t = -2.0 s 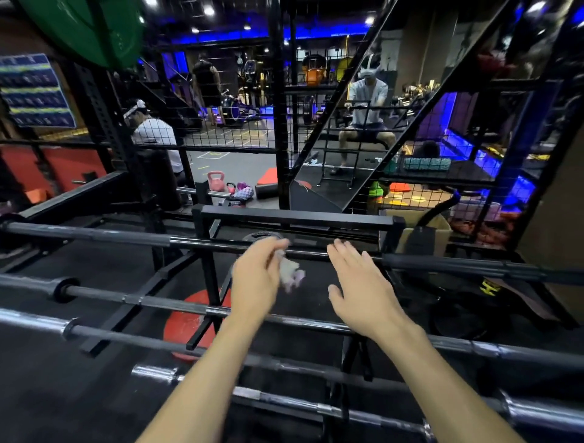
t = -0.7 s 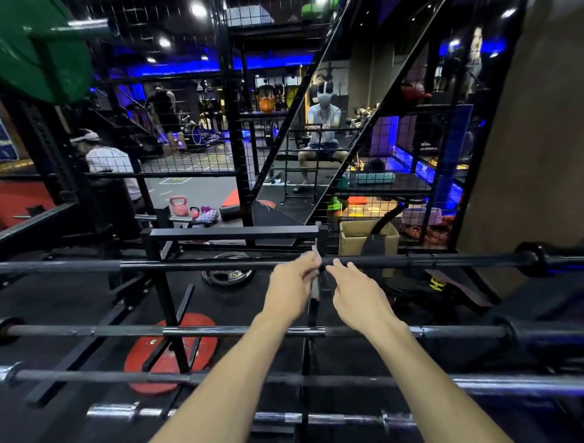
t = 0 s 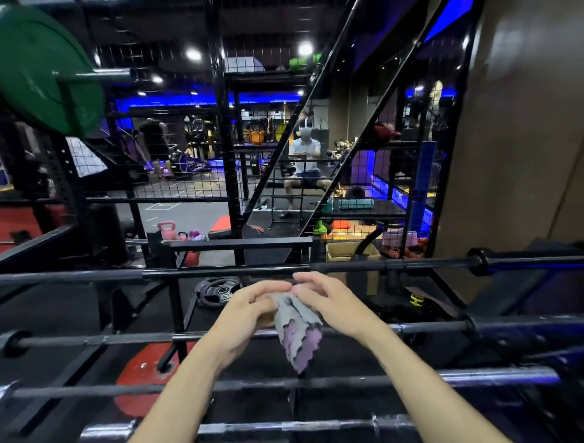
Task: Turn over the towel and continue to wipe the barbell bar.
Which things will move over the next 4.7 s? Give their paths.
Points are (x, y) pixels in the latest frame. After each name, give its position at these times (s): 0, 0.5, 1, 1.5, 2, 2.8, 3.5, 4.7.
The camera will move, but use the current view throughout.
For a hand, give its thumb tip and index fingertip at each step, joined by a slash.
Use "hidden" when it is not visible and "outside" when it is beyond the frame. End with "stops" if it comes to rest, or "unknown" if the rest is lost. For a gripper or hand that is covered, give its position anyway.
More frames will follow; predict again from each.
small gray and purple towel: (297, 329) (267, 355) (210, 362) (115, 345) (25, 390) outside outside outside
left hand: (276, 307)/(291, 291) (265, 325)/(268, 309) (192, 365)/(199, 355) (116, 329)/(108, 335) (12, 372)/(8, 380) outside outside outside
right hand: (297, 290)/(291, 278) (276, 309)/(266, 310) (212, 292)/(199, 306) (141, 333)/(137, 328) (93, 353)/(74, 366) outside/(6, 342) outside outside

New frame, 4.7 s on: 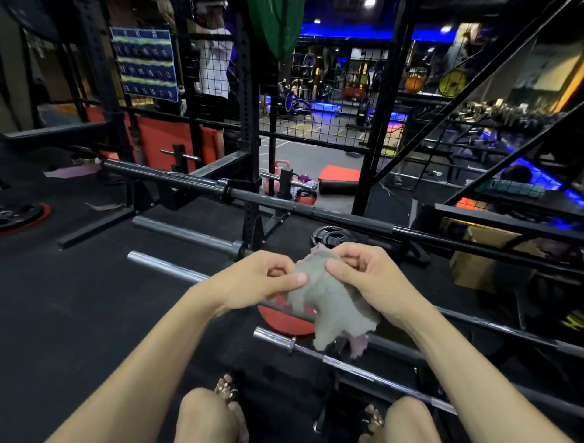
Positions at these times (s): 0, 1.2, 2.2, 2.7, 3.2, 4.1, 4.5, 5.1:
small gray and purple towel: (332, 301) (315, 255) (332, 246) (341, 245) (345, 253) (351, 217) (354, 225) (349, 223)
left hand: (312, 278)/(294, 290) (300, 246)/(299, 244) (337, 221)/(341, 210) (314, 233)/(312, 226) (339, 242)/(341, 244) (320, 219)/(326, 223) (321, 216)/(324, 221) (300, 214)/(299, 205)
right hand: (325, 264)/(322, 266) (319, 232)/(315, 228) (343, 252)/(330, 251) (343, 225)/(341, 219) (352, 240)/(346, 228) (352, 213)/(361, 218) (349, 211)/(357, 226) (342, 206)/(350, 224)

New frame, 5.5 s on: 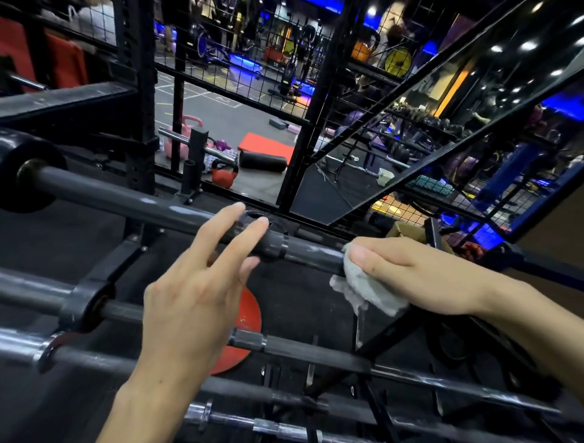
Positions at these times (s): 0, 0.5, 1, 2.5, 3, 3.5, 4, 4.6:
small gray and purple towel: (367, 285) (354, 280) (340, 271) (306, 262) (304, 257) (300, 251) (319, 257) (287, 247)
right hand: (349, 245)/(365, 285) (333, 241)/(352, 282) (321, 223)/(348, 273) (286, 210)/(305, 258) (288, 218)/(308, 271) (287, 219)/(302, 267) (305, 238)/(326, 270) (280, 247)/(288, 256)

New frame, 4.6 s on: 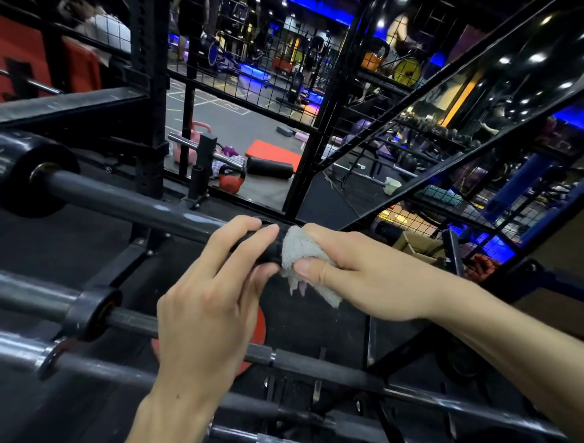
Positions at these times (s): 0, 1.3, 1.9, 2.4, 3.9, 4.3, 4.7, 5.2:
small gray and purple towel: (303, 258) (338, 277) (302, 274) (405, 298) (397, 291) (389, 284) (419, 283) (381, 277)
left hand: (273, 263)/(269, 228) (258, 257)/(242, 200) (267, 265)/(245, 202) (256, 260)/(257, 214) (255, 261)/(271, 228) (255, 258)/(272, 220) unknown
right hand: (296, 259)/(303, 268) (351, 299)/(349, 236) (332, 302)/(313, 232) (427, 328)/(404, 261) (397, 248)/(394, 290) (392, 244)/(397, 280) (428, 238)/(412, 281) (390, 247)/(400, 272)

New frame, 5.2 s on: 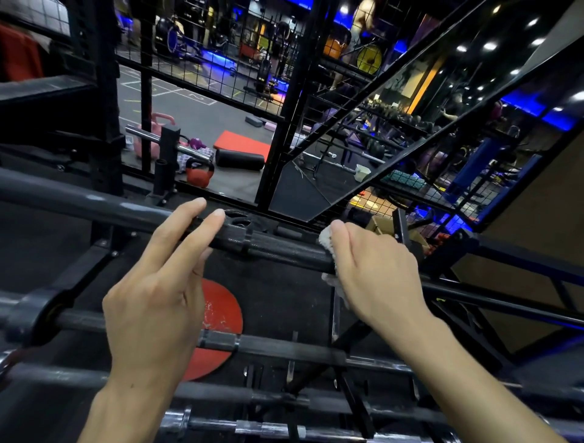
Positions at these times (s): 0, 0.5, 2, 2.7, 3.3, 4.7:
small gray and purple towel: (330, 256) (247, 243) (174, 234) (165, 230) (147, 225) (107, 216)
left hand: (205, 247)/(217, 214) (199, 271)/(227, 222) (85, 265)/(90, 230) (96, 262)/(104, 233) (60, 261)/(64, 223) (62, 268)/(59, 220)
right hand: (338, 227)/(346, 249) (241, 227)/(248, 245) (142, 199)/(165, 234) (126, 183)/(153, 241) (113, 194)/(132, 229) (79, 176)/(116, 217)

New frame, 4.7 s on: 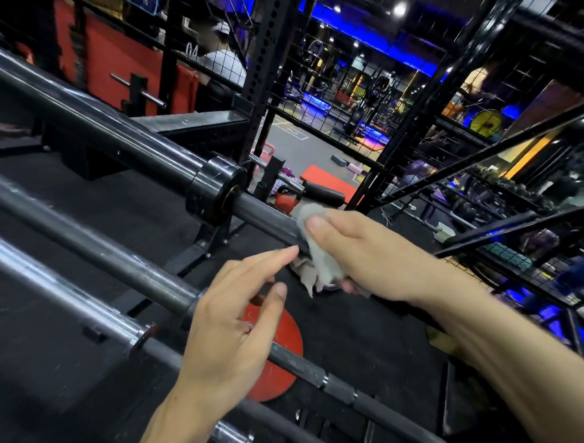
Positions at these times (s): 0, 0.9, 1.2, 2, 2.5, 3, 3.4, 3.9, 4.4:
small gray and purple towel: (318, 253) (327, 265) (277, 254) (296, 266) (353, 291) (332, 296) (358, 302) (293, 272) (291, 245)
left hand: (280, 289)/(293, 251) (268, 284)/(272, 232) (258, 277)/(255, 222) (260, 281)/(249, 225) (262, 283)/(249, 226) (258, 282)/(249, 225) (256, 283)/(247, 226) (256, 274)/(249, 224) (226, 272)/(223, 221)
right hand: (310, 216)/(320, 254) (335, 278)/(324, 228) (301, 278)/(284, 209) (301, 295)/(307, 230) (362, 314)/(353, 249) (347, 298)/(324, 248) (374, 303)/(345, 256) (311, 276)/(284, 221) (305, 259)/(294, 202)

